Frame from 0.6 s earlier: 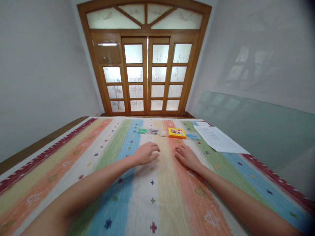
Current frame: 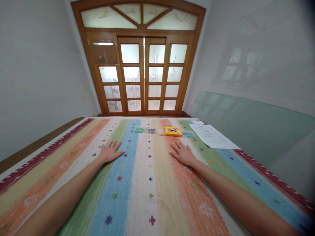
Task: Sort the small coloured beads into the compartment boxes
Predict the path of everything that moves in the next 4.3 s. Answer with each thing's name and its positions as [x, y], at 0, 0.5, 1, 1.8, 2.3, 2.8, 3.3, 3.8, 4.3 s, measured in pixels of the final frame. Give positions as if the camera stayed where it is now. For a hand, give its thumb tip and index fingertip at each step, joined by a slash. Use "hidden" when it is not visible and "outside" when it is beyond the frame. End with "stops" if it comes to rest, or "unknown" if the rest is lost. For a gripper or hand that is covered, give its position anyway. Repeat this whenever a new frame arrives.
bag of green beads: [140, 130] [140, 130] [140, 130] [138, 129] [130, 132] [121, 135] [109, 140] stops
bag of dark purple beads: [151, 130] [151, 130] [151, 130] [150, 130] [137, 135] [124, 139] [122, 139] [121, 135] [121, 135]
bag of pale beads: [160, 132] [160, 132] [160, 132] [160, 132] [146, 136] [133, 141] [132, 140] [132, 138] [131, 135]
yellow box: [173, 131] [173, 131] [173, 131] [173, 131] [160, 135] [147, 140] [147, 139] [145, 135] [145, 134]
bag of blue beads: [188, 134] [188, 134] [188, 134] hidden hidden [158, 142] [160, 140] [157, 138] [143, 144]
right hand: [171, 152]/[171, 145] [169, 150]/[170, 143] [170, 150]/[170, 143] [177, 130]/[180, 128] [164, 136]/[167, 132] [156, 143]/[158, 136] [161, 143]/[160, 136] [158, 141]/[158, 135] [148, 144]/[146, 138]

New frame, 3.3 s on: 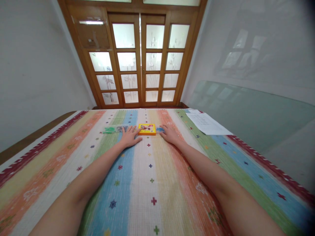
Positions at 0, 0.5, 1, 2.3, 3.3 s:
bag of blue beads: [159, 130] [157, 127] [143, 133] [144, 137] [140, 133]
left hand: [142, 138]/[141, 129] [138, 129]/[139, 124] [141, 137]/[141, 130] [141, 142]/[141, 130] [136, 131]/[137, 126]
right hand: [161, 133]/[160, 126] [158, 130]/[157, 124] [148, 134]/[146, 128] [149, 130]/[147, 130] [147, 130]/[145, 128]

